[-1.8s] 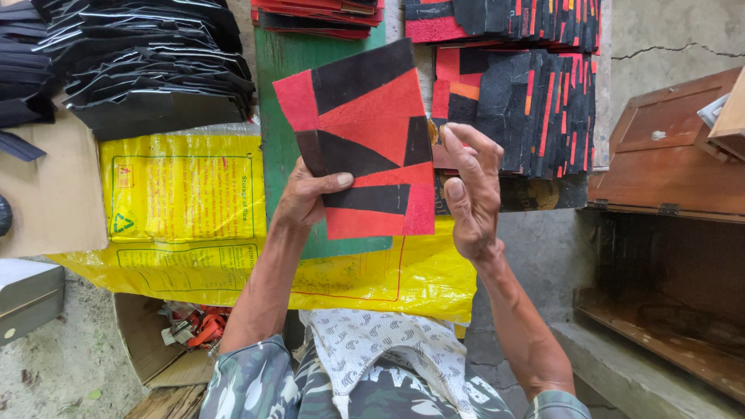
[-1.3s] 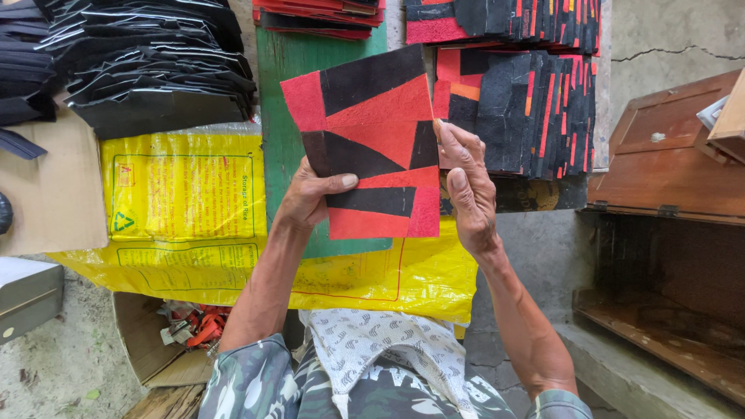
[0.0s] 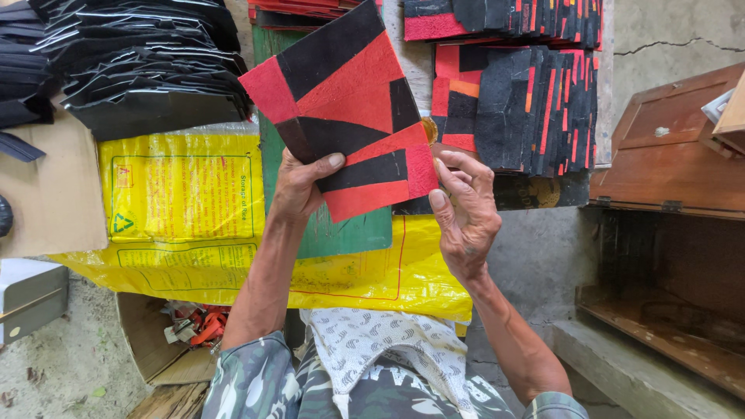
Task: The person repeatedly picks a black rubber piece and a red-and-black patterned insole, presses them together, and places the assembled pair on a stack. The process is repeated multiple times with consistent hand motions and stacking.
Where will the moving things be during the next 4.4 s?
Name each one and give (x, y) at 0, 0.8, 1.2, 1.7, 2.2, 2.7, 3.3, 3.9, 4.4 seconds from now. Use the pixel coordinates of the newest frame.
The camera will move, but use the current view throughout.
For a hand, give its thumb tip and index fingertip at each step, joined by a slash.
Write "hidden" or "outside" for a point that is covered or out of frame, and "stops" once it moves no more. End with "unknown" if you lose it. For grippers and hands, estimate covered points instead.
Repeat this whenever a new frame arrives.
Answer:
red-and-black patchwork sheet: (343, 116) (341, 116) (339, 110) (342, 109) (335, 104) (335, 104) (335, 103) (357, 128) (401, 152)
left hand: (339, 160)/(336, 129) (335, 163)/(330, 115) (335, 155)/(332, 116) (338, 155)/(333, 115) (330, 151)/(325, 113) (330, 150)/(325, 110) (331, 150)/(326, 110) (340, 170)/(344, 121) (365, 170)/(380, 132)
right hand: (432, 194)/(436, 165) (427, 157)/(422, 145) (439, 172)/(437, 137) (439, 176)/(433, 140) (429, 191)/(428, 157) (458, 212)/(443, 153) (459, 210)/(427, 157) (440, 206)/(416, 157) (663, 88)/(665, 28)

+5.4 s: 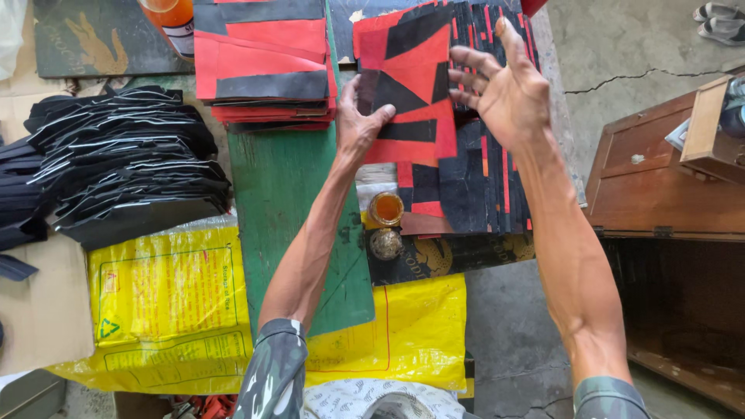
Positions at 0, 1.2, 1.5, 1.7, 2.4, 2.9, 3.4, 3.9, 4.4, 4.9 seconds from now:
red-and-black patchwork sheet: (405, 87) (394, 60) (380, 90) stops
black rubber piece: (140, 221) (140, 221) (140, 221) (140, 221) (140, 221) (140, 221) (140, 221) (145, 220) (151, 276) (313, 239)
left hand: (396, 106)/(368, 72) (378, 71)/(342, 39) (377, 75)/(372, 29) (393, 144)/(401, 115) (194, 234)/(192, 196) (203, 243)/(186, 230) (182, 231)/(160, 203) (175, 234)/(179, 226) (167, 263)/(174, 264) (263, 255)/(273, 231)
right hand: (524, 38)/(501, 15) (504, 11)/outside (484, 115)/(501, 73) (448, 197)/(455, 162) (343, 311)/(323, 274) (348, 311)/(329, 275) (348, 310)/(327, 274) (347, 309)/(327, 274) (347, 309)/(327, 275) (392, 266)/(387, 239)

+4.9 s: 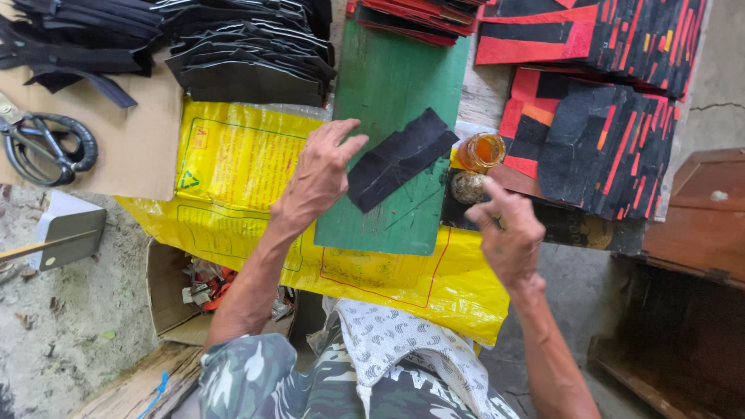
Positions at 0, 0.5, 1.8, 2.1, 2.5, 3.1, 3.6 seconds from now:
black rubber piece: (402, 159) (412, 160) (416, 178) (432, 185) (454, 213) (456, 214) (456, 206)
left hand: (348, 160)/(366, 138) (411, 157)/(402, 132) (419, 171)/(425, 146) (438, 187)/(446, 146) (457, 219)/(467, 168) (460, 220)/(471, 170) (460, 213)/(469, 161)
right hand: (475, 209)/(485, 179) (502, 174)/(485, 151) (492, 177)/(484, 164) (509, 163)/(493, 158) (505, 171)/(521, 145) (504, 172)/(519, 146) (495, 183)/(511, 155)

